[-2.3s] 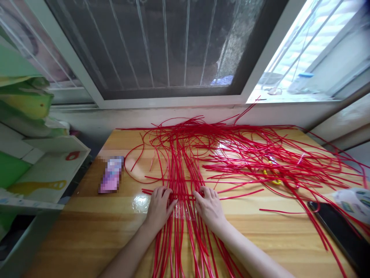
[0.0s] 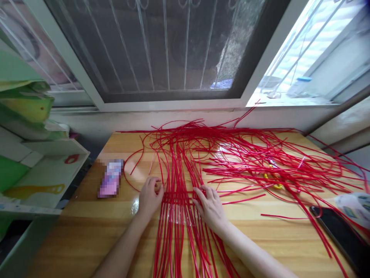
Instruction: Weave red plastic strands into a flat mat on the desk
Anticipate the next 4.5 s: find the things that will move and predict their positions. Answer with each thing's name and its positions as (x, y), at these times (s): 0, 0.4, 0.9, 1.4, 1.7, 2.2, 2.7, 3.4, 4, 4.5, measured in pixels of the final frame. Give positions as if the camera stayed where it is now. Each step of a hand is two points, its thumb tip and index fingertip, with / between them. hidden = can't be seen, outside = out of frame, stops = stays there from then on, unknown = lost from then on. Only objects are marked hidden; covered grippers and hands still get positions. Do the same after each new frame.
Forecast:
single red plastic strand: (127, 179) (127, 178) (125, 164) (144, 171) (184, 186) (199, 181) (212, 194) (224, 196) (227, 203) (228, 202)
left hand: (163, 187)/(162, 182) (157, 186)/(157, 187) (146, 175)/(144, 174) (147, 174)/(149, 172) (126, 166)/(131, 177) (145, 171)/(149, 175) (175, 174)/(182, 180) (189, 200)/(190, 190) (190, 202)/(188, 185) (189, 202)/(189, 189)
right hand: (197, 199)/(194, 190) (197, 199)/(195, 189) (199, 199)/(196, 191) (189, 204)/(185, 201) (224, 192)/(223, 190) (247, 184)/(241, 175) (193, 193)/(189, 193) (203, 192)/(202, 190) (196, 193)/(191, 188) (198, 194)/(195, 191)

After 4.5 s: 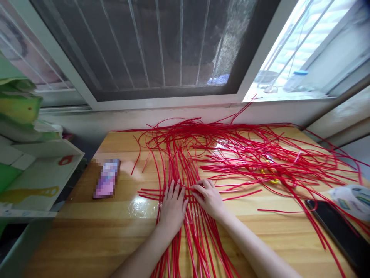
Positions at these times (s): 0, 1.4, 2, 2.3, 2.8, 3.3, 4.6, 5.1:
single red plastic strand: (224, 198) (234, 189) (246, 210) (244, 215) (257, 225) (250, 218) (244, 203) (245, 196)
left hand: (186, 199)/(186, 187) (201, 188)/(201, 182) (198, 185)/(197, 179) (195, 183)/(196, 177) (199, 178)/(196, 176) (200, 180)/(198, 179) (187, 181)/(185, 177) (191, 177)/(191, 172)
right hand: (195, 191)/(192, 188) (211, 175)/(209, 180) (203, 180)/(202, 183) (203, 180)/(204, 184) (206, 178)/(209, 185) (205, 180)/(207, 186) (202, 185)/(197, 179) (195, 178)/(194, 181)

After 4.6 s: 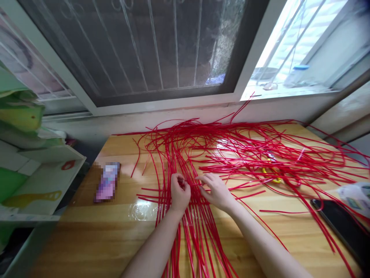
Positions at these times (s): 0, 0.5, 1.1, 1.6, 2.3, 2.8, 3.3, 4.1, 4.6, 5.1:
single red plastic strand: (244, 203) (245, 196) (247, 199) (247, 199) (246, 196) (246, 196) (242, 199) (235, 195) stops
left hand: (186, 182)/(184, 179) (190, 178)/(190, 173) (193, 175)/(188, 171) (192, 178)/(190, 177) (189, 179)/(191, 170) (191, 178)/(186, 167) (179, 176)/(179, 172) (188, 184)/(188, 176) (189, 184)/(187, 176) (190, 178)/(187, 175)
right hand: (201, 186)/(195, 180) (194, 179)/(193, 182) (197, 176)/(196, 177) (194, 175)/(196, 182) (193, 182)/(194, 185) (192, 180)/(195, 186) (198, 182)/(194, 175) (195, 181)/(193, 183) (194, 180)/(198, 188) (195, 179)/(198, 186)

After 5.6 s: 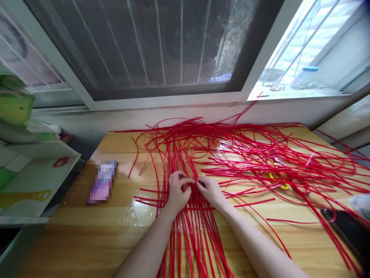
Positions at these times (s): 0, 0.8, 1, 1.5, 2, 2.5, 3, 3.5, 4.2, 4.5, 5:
single red plastic strand: (240, 199) (240, 199) (239, 199) (240, 197) (240, 197) (240, 197) (239, 197) (239, 196) (239, 197) (237, 198) (235, 194)
left hand: (189, 186)/(194, 182) (176, 176)/(171, 165) (178, 178)/(173, 166) (186, 185)/(187, 178) (189, 185)/(186, 179) (192, 185)/(187, 180) (190, 182)/(182, 170) (189, 182)/(184, 173) (187, 178)/(185, 166) (175, 178)/(177, 170) (177, 176)/(179, 174)
right hand: (196, 181)/(196, 187) (198, 190)/(195, 178) (192, 188)/(190, 185) (194, 183)/(192, 185) (194, 183)/(194, 187) (194, 183)/(192, 185) (194, 182)/(192, 184) (194, 182)/(192, 184) (196, 185)/(193, 187) (195, 188)/(192, 177) (188, 182)/(188, 189)

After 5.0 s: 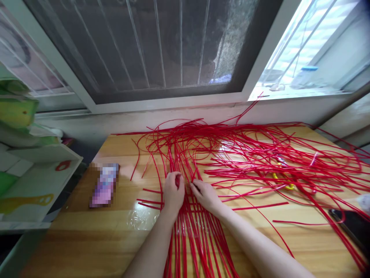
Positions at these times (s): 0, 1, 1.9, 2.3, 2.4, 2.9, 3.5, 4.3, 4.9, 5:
single red plastic strand: (240, 195) (241, 196) (232, 196) stops
left hand: (180, 178)/(182, 176) (190, 184)/(189, 176) (177, 178)/(173, 173) (182, 185)/(183, 181) (181, 186)/(182, 181) (180, 183)/(179, 180) (182, 183)/(181, 184) (171, 173)/(170, 169) (176, 178)/(176, 174) (179, 185)/(180, 180)
right hand: (191, 184)/(192, 191) (194, 187)/(191, 189) (186, 186)/(184, 185) (188, 179)/(190, 186) (189, 179)/(190, 186) (189, 179)/(193, 187) (185, 180)/(187, 187) (184, 185)/(184, 186) (184, 178)/(182, 182) (184, 179)/(182, 182)

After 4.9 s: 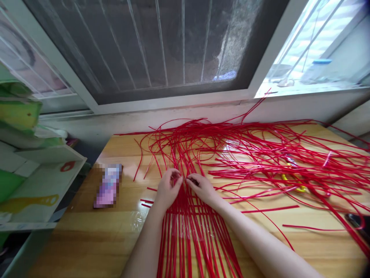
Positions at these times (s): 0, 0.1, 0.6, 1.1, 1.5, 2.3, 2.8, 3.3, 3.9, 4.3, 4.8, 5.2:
single red plastic strand: (237, 197) (237, 197) (236, 196) (236, 196) (235, 195) (236, 195) (236, 195) (236, 195) (234, 192) (231, 194) (227, 191) (227, 190)
left hand: (179, 179)/(179, 175) (182, 187)/(183, 182) (178, 187)/(184, 182) (182, 186)/(180, 180) (183, 185)/(178, 174) (180, 181)/(177, 174) (180, 182)/(177, 176) (180, 183)/(179, 182) (174, 181)/(174, 172) (168, 177)/(166, 172) (160, 179)/(164, 174) (175, 187)/(177, 179)
right hand: (187, 180)/(185, 183) (187, 180)/(185, 183) (186, 182)/(184, 183) (184, 184)/(181, 185) (185, 183)/(183, 185) (186, 183)/(185, 187) (186, 183)/(184, 187) (185, 182)/(185, 186) (185, 186)/(183, 185) (178, 190)/(177, 187) (180, 182)/(182, 187) (183, 179)/(187, 186)

